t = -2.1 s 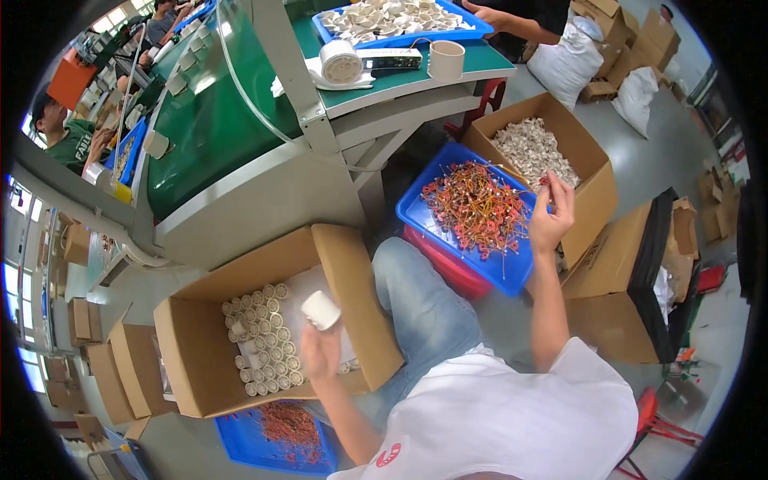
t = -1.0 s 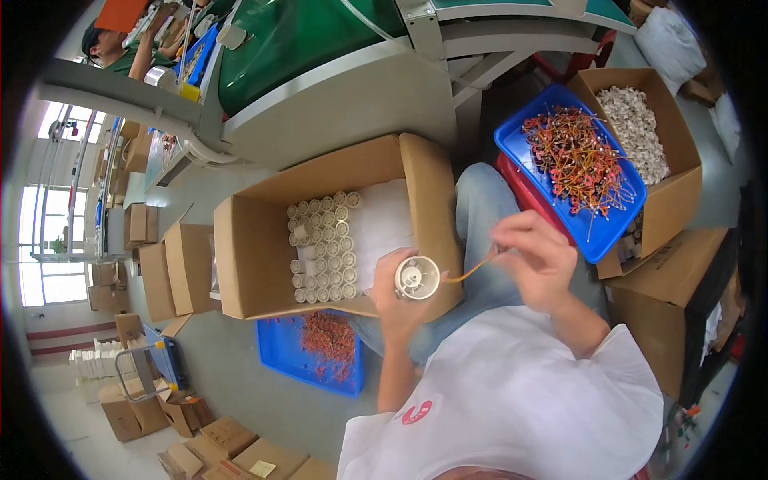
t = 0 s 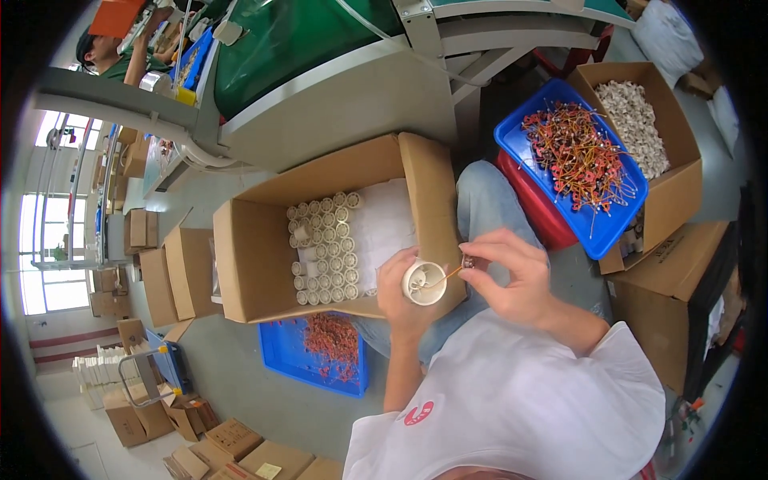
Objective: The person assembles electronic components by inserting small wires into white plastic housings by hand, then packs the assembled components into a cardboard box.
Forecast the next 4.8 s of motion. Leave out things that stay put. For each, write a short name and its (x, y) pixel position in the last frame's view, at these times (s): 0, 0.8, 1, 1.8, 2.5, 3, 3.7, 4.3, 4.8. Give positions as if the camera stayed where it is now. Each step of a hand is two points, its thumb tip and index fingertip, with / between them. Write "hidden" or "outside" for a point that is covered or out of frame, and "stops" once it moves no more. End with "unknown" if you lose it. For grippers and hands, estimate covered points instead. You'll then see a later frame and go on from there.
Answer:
white plastic housing: (424, 283) (449, 282) (454, 285) (455, 238) (233, 21) stops
small component with orange wire: (461, 266) hidden hidden (445, 244) hidden hidden hidden hidden hidden
small component with orange wire: hidden hidden hidden hidden hidden (597, 142) (643, 166) (624, 163) (580, 164)
left hand: (445, 270)/(413, 257) (460, 270)/(434, 253) (462, 271)/(440, 255) (459, 239)/(435, 212) (247, 54)/(208, 65) unknown
right hand: (465, 272)/(465, 254) (450, 286)/(442, 276) (453, 286)/(445, 277) (467, 258)/(455, 236) (611, 156)/(612, 148) (597, 150)/(596, 140) (649, 174)/(654, 163) (622, 178)/(626, 164) (585, 174)/(586, 165)

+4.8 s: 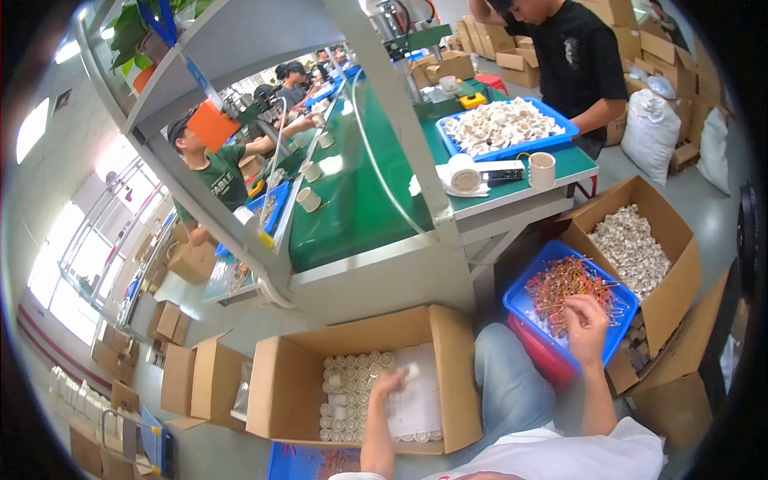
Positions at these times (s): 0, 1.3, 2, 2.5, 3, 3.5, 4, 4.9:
white plastic housing: (410, 372) (433, 412) (450, 405) (458, 403) (463, 404) (460, 385) (312, 218) (311, 205)
small component with orange wire: (565, 306) (482, 397) (464, 396) (454, 406) (455, 398) (455, 391) hidden hidden
left hand: (410, 370)/(408, 374) (453, 407)/(430, 394) (461, 401)/(442, 389) (467, 402)/(455, 387) (477, 405)/(464, 389) (475, 391)/(457, 375) (324, 219)/(299, 213) (375, 412)/(357, 411)
right hand: (570, 312)/(570, 305) (496, 393)/(487, 378) (473, 404)/(468, 390) (463, 411)/(458, 402) (468, 409)/(461, 403) (472, 394)/(463, 383) (587, 293)/(588, 283) (606, 281)/(612, 275)

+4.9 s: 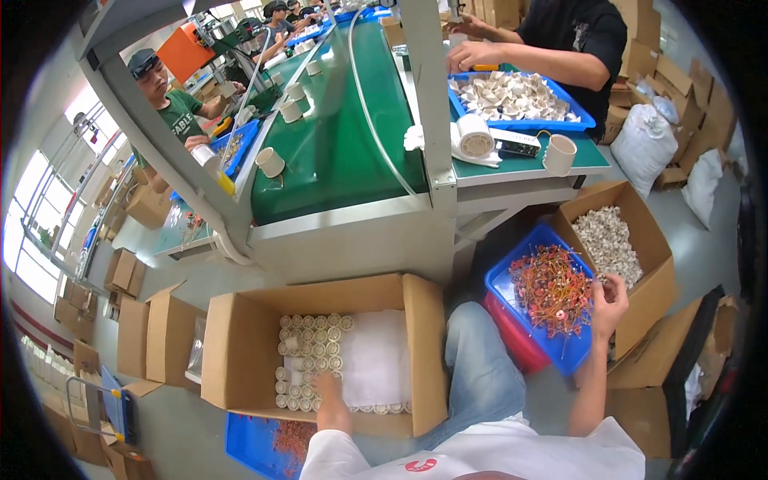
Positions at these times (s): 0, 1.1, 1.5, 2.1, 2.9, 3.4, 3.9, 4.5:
white plastic housing: hidden hidden (362, 326) (458, 382) (449, 411) (439, 398) (429, 408) (401, 395)
small component with orange wire: (598, 281) (605, 294) (615, 283) (501, 342) (482, 358) (471, 350) (440, 376) (444, 373)
left hand: (335, 376)/(317, 373) (366, 384)/(348, 373) (356, 333)/(361, 314) (450, 382)/(460, 363) (467, 426)/(456, 398) (461, 415)/(444, 383) (450, 428)/(435, 391) (409, 410)/(401, 381)
right hand: (597, 284)/(603, 279) (607, 300)/(612, 294) (618, 291)/(622, 283) (511, 340)/(504, 332) (488, 361)/(481, 351) (478, 350)/(471, 340) (455, 370)/(442, 354) (459, 370)/(453, 366)

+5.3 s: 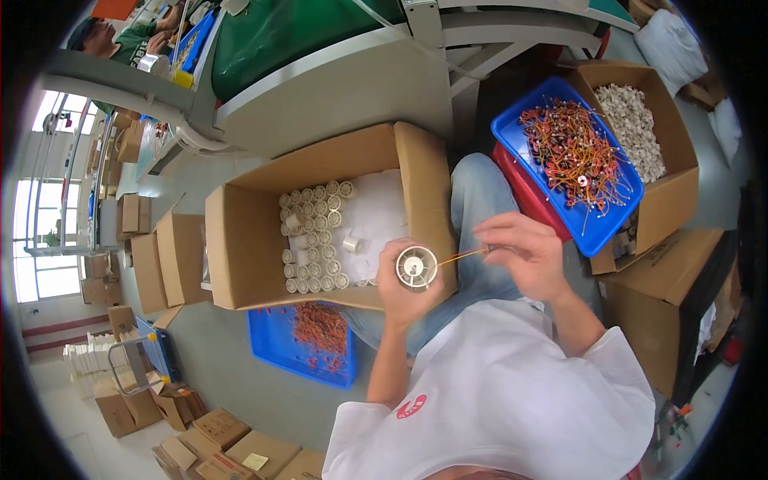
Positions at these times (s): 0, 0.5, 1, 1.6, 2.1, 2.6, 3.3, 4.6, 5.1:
white plastic housing: (416, 266) (425, 272) (446, 269) (454, 266) (459, 264) (363, 155) (241, 10) stops
white plastic housing: (352, 244) (352, 244) (352, 244) (352, 244) (352, 244) (352, 244) (352, 244) (464, 211) (455, 244)
small component with orange wire: (468, 253) (457, 259) (444, 268) hidden hidden hidden hidden hidden hidden
small component with orange wire: hidden hidden hidden hidden hidden hidden (561, 114) (517, 217) (501, 219)
left hand: (440, 264)/(411, 246) (452, 274)/(431, 247) (464, 274)/(449, 250) (468, 265)/(456, 246) (469, 265)/(464, 245) (395, 174)/(368, 143) (271, 151)/(252, 160) (444, 233)/(434, 186) (452, 242)/(455, 223)
right hand: (493, 252)/(483, 235) (473, 261)/(463, 245) (459, 270)/(454, 259) (458, 272)/(453, 261) (464, 269)/(454, 259) (499, 218)/(493, 195) (572, 118)/(570, 112) (524, 206)/(520, 195) (510, 212)/(508, 203)

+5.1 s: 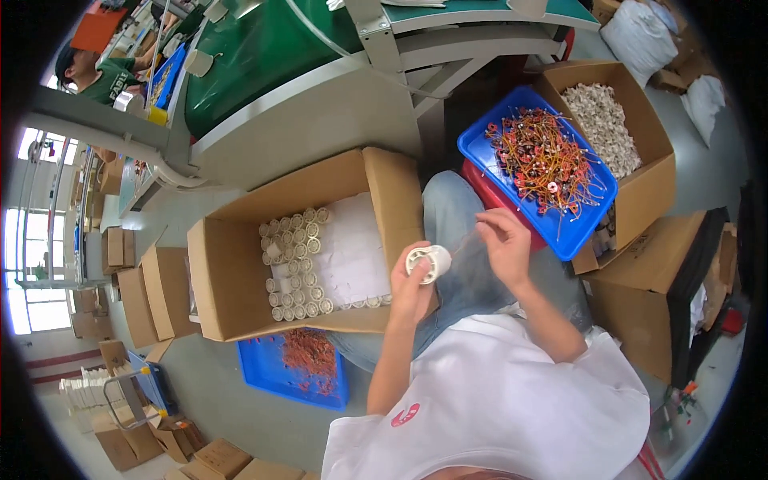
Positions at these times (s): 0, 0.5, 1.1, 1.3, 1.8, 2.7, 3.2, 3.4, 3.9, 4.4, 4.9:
white plastic housing: (428, 263) (432, 300) (441, 282) (449, 274) (459, 303) (413, 289) (432, 287) (432, 284) (434, 289) (440, 284) (432, 289)
small component with orange wire: (472, 234) (447, 262) (460, 216) (433, 219) (432, 260) (435, 286) (428, 285) (429, 283) hidden hidden hidden
left hand: (424, 262)/(427, 243) (420, 270)/(439, 271) (410, 267)/(441, 264) (410, 256)/(444, 251) (473, 320)/(464, 279) (430, 286)/(410, 266) (445, 279)/(430, 265) (443, 278)/(431, 263) (449, 289)/(434, 269) (447, 285)/(439, 267) (444, 291)/(436, 275)
right hand: (481, 226)/(477, 218) (462, 260)/(449, 251) (472, 226)/(472, 207) (450, 228)/(450, 207) (442, 263)/(440, 246) (451, 287)/(445, 276) (436, 294)/(429, 281) (436, 291)/(431, 275) (436, 293)/(429, 281) (439, 290)/(433, 277) (435, 295)/(428, 282)

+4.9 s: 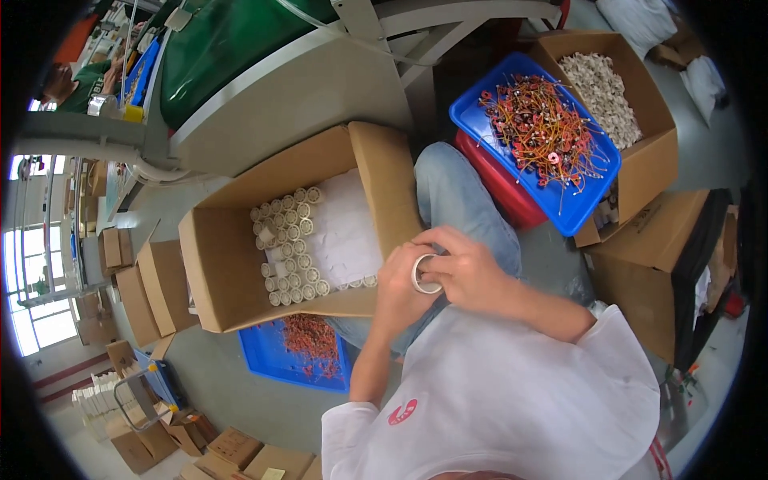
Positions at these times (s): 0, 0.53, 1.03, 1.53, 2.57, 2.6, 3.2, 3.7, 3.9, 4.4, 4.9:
white plastic housing: (427, 274) (430, 268) (180, 94) (171, 56) (175, 28) stops
white plastic housing: hidden hidden hidden hidden hidden hidden (405, 287) (407, 270) (421, 282) (401, 256) (401, 256)
small component with orange wire: hidden hidden hidden hidden (577, 148) (572, 146) (435, 200) (456, 226) (447, 230) (438, 237) (429, 238)
left hand: (441, 272)/(432, 256) (446, 270)/(434, 248) (219, 98)/(181, 98) (171, 67)/(145, 74) (317, 226)/(305, 218) (319, 226)/(307, 219) (412, 310)/(410, 254) (433, 282)/(408, 255) (449, 293)/(426, 261) (418, 249)/(383, 226) (416, 246)/(386, 231)
right hand: (431, 277)/(423, 265) (433, 268)/(422, 254) (514, 167)/(508, 151) (511, 97)/(513, 94) (578, 157)/(581, 136) (571, 160)/(573, 138) (457, 205)/(447, 194) (462, 233)/(452, 223) (459, 227)/(449, 214) (461, 237)/(457, 222) (447, 239)/(442, 224)

